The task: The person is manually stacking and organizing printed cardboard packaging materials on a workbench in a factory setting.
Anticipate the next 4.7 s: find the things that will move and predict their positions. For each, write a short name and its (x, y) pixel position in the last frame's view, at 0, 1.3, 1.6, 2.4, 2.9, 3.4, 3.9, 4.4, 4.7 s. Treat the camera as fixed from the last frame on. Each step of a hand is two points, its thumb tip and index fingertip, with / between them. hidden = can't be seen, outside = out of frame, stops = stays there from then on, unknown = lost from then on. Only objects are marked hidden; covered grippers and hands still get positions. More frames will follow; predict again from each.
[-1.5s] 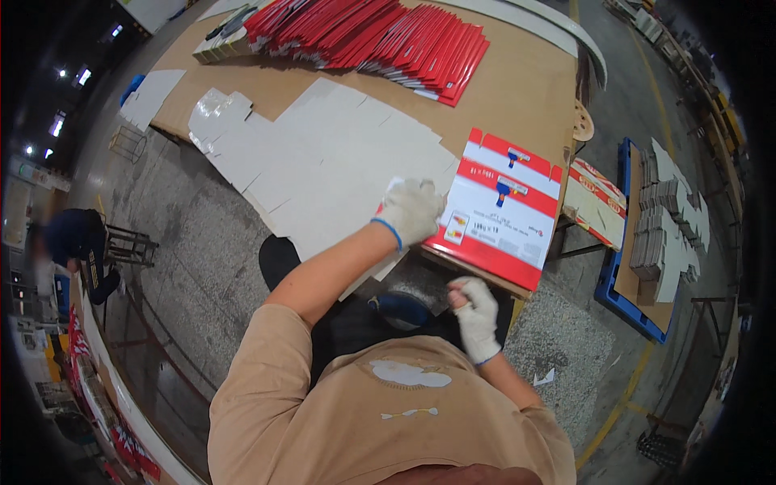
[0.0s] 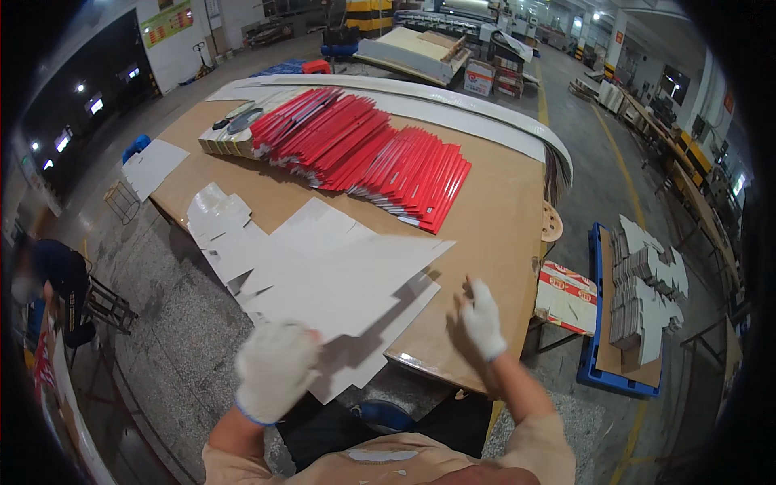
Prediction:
red and white cardboard carton: (330, 269) (440, 321) (469, 341) (434, 323) (431, 326) (441, 332) (451, 331) (454, 329) (472, 349)
left hand: (317, 358)/(317, 342) (409, 340)/(411, 327) (442, 364)/(452, 350) (348, 331)/(339, 313) (312, 333)/(312, 309) (318, 298)/(326, 308) (393, 350)/(394, 326) (401, 340)/(407, 320) (417, 362)/(417, 356)
right hand: (462, 296)/(467, 278) (506, 369)/(538, 356) (489, 346)/(513, 331) (464, 365)/(466, 347) (472, 368)/(472, 348) (476, 369)/(477, 346) (451, 377)/(464, 352) (452, 378)/(463, 355) (437, 397)/(423, 393)

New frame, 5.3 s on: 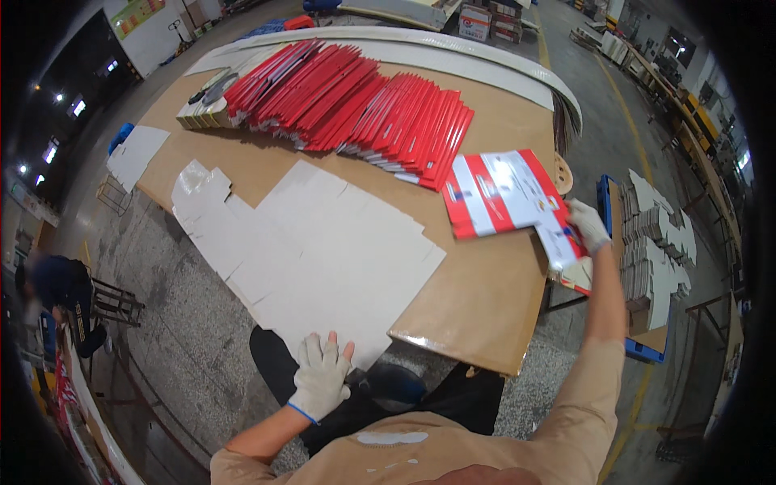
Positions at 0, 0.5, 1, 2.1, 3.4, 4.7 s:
red and white cardboard carton: (512, 200) (455, 150) stops
red and white cardboard carton: (315, 252) (321, 248) (405, 279) (450, 280) (435, 282) (471, 290)
left hand: (345, 385)/(347, 344) (308, 361)/(309, 354) (404, 376)/(415, 340) (411, 296)/(414, 286) (370, 302)/(357, 283) (394, 325)/(394, 304)
right hand: (567, 219)/(561, 204) (466, 177)/(464, 180) (484, 358)/(485, 352) (513, 338)/(548, 322) (468, 334)/(470, 308) (463, 345)/(476, 318)

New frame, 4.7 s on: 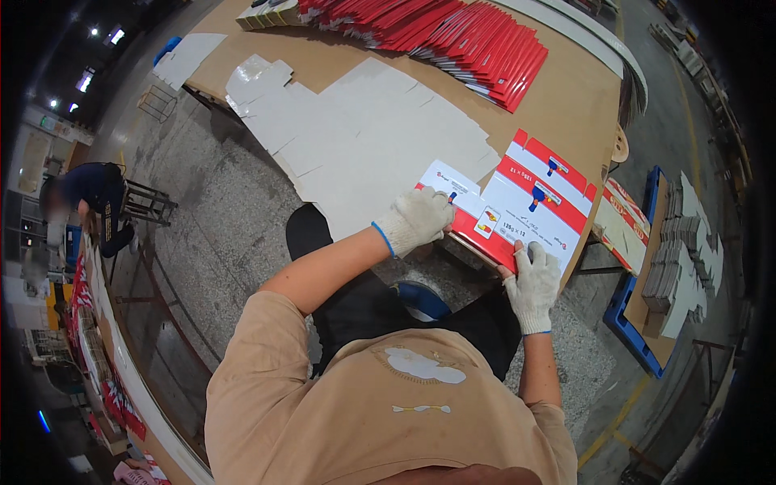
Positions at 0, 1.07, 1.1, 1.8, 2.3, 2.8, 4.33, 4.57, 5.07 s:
red and white cardboard carton: (521, 212) (569, 206) (571, 200) (528, 81) stops
red and white cardboard carton: (364, 139) (364, 139) (364, 139) (376, 134) (468, 191) (495, 214) (495, 215) (506, 211) (494, 212)
left hand: (439, 232)/(443, 211) (404, 247)/(409, 205) (388, 251)/(391, 206) (322, 243)/(322, 238) (435, 254)/(457, 227) (443, 216)/(455, 204) (471, 288)/(483, 274) (470, 220)/(475, 202) (411, 205)/(401, 197)
right hand: (502, 269)/(520, 245) (613, 256)/(610, 237) (625, 243)/(620, 223) (520, 124)/(522, 129) (527, 292)/(529, 288) (556, 308)/(557, 300) (519, 262)/(519, 232) (532, 263)/(536, 231) (519, 266)/(522, 237)

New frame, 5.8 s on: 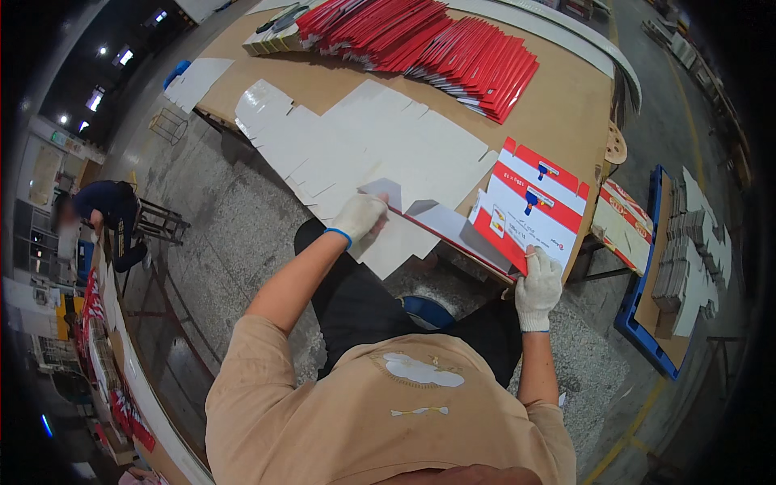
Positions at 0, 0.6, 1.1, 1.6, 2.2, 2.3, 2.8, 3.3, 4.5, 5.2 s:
red and white cardboard carton: (500, 221) (499, 219) (509, 213) (518, 210) (570, 206) (568, 213) (522, 99) stops
red and white cardboard carton: (370, 145) (370, 145) (370, 145) (370, 145) (370, 145) (370, 145) (370, 145) (378, 154) (500, 208) (515, 227)
left hand: (387, 198)/(381, 205) (376, 177)/(380, 178) (446, 249)/(448, 220) (456, 223)/(459, 208) (446, 256)/(456, 229) (414, 262)/(420, 229) (376, 295)/(388, 253) (379, 270)/(381, 249) (487, 244)/(481, 233) (502, 272)/(510, 261)
right hand: (528, 273)/(530, 246) (522, 278)/(526, 247) (504, 283)/(520, 255) (503, 283)/(516, 260) (575, 285)/(576, 269) (621, 272)/(619, 251) (530, 114)/(529, 114) (523, 192)/(522, 187) (546, 276)/(573, 259) (537, 252)/(550, 234)

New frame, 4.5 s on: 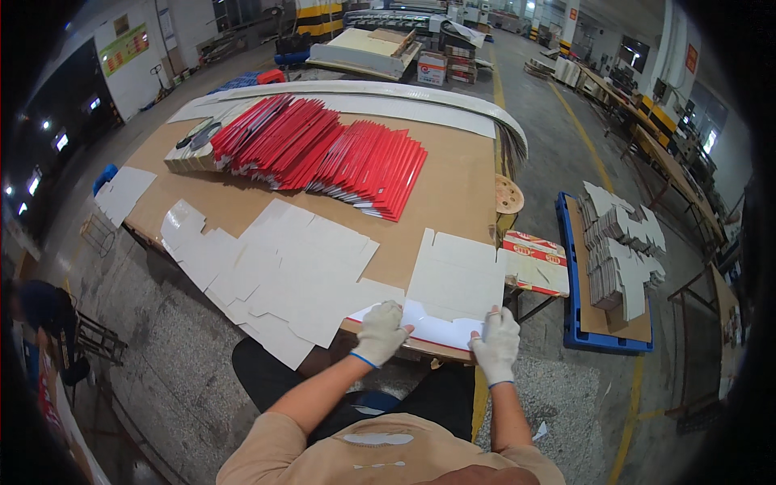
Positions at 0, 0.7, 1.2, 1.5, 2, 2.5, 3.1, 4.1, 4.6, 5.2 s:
red and white cardboard carton: (406, 295) (422, 308) (414, 294) (403, 300) (397, 302) (407, 303) (415, 297) (454, 274) (418, 191) (411, 187)
red and white cardboard carton: (297, 249) (297, 249) (297, 249) (297, 249) (297, 249) (297, 249) (297, 249) (297, 249) (297, 249) (328, 282)
left hand: (407, 328)/(399, 320) (428, 347)/(432, 336) (401, 320)/(396, 308) (330, 307)/(320, 296) (297, 309)/(294, 291) (312, 299)/(312, 309) (370, 327)/(366, 303) (342, 352)/(332, 317) (300, 379)/(297, 344) (357, 373)/(361, 359)
right hand: (472, 336)/(492, 312) (453, 321)/(460, 301) (458, 335)/(452, 311) (445, 337)/(440, 314) (449, 339)/(446, 317) (453, 343)/(449, 318) (428, 352)/(439, 324) (517, 326)/(510, 317) (426, 199)/(426, 200) (398, 356)/(398, 338)

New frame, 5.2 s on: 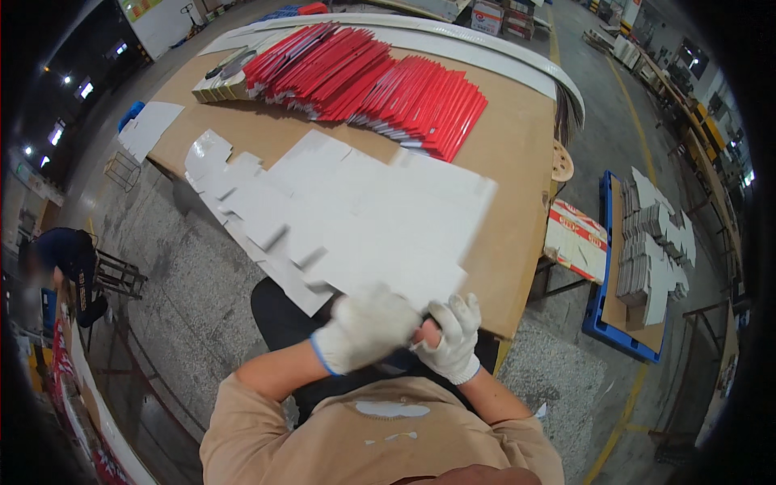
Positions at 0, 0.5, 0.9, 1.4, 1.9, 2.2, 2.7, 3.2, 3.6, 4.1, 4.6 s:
red and white cardboard carton: (370, 230) (446, 275) (452, 261) (491, 288) (462, 261) (447, 255) (442, 259) (443, 252) (451, 256) (460, 253) (464, 252)
left hand: (386, 331)/(393, 317) (388, 271)/(386, 262) (444, 292)/(447, 280) (445, 302)/(459, 283) (433, 294)/(445, 270) (380, 248)/(371, 223) (341, 266)/(348, 240) (323, 253)/(327, 230) (337, 247)/(330, 239) (394, 272)/(391, 260) (400, 280)/(398, 247)
right hand: (430, 316)/(435, 299) (521, 337)/(517, 328) (504, 308)/(522, 276) (537, 293)/(566, 285) (492, 306)/(494, 276) (480, 302)/(480, 276) (479, 302)/(483, 277) (482, 302)/(484, 278) (485, 302)/(487, 277) (461, 306)/(473, 280) (454, 314)/(470, 285)

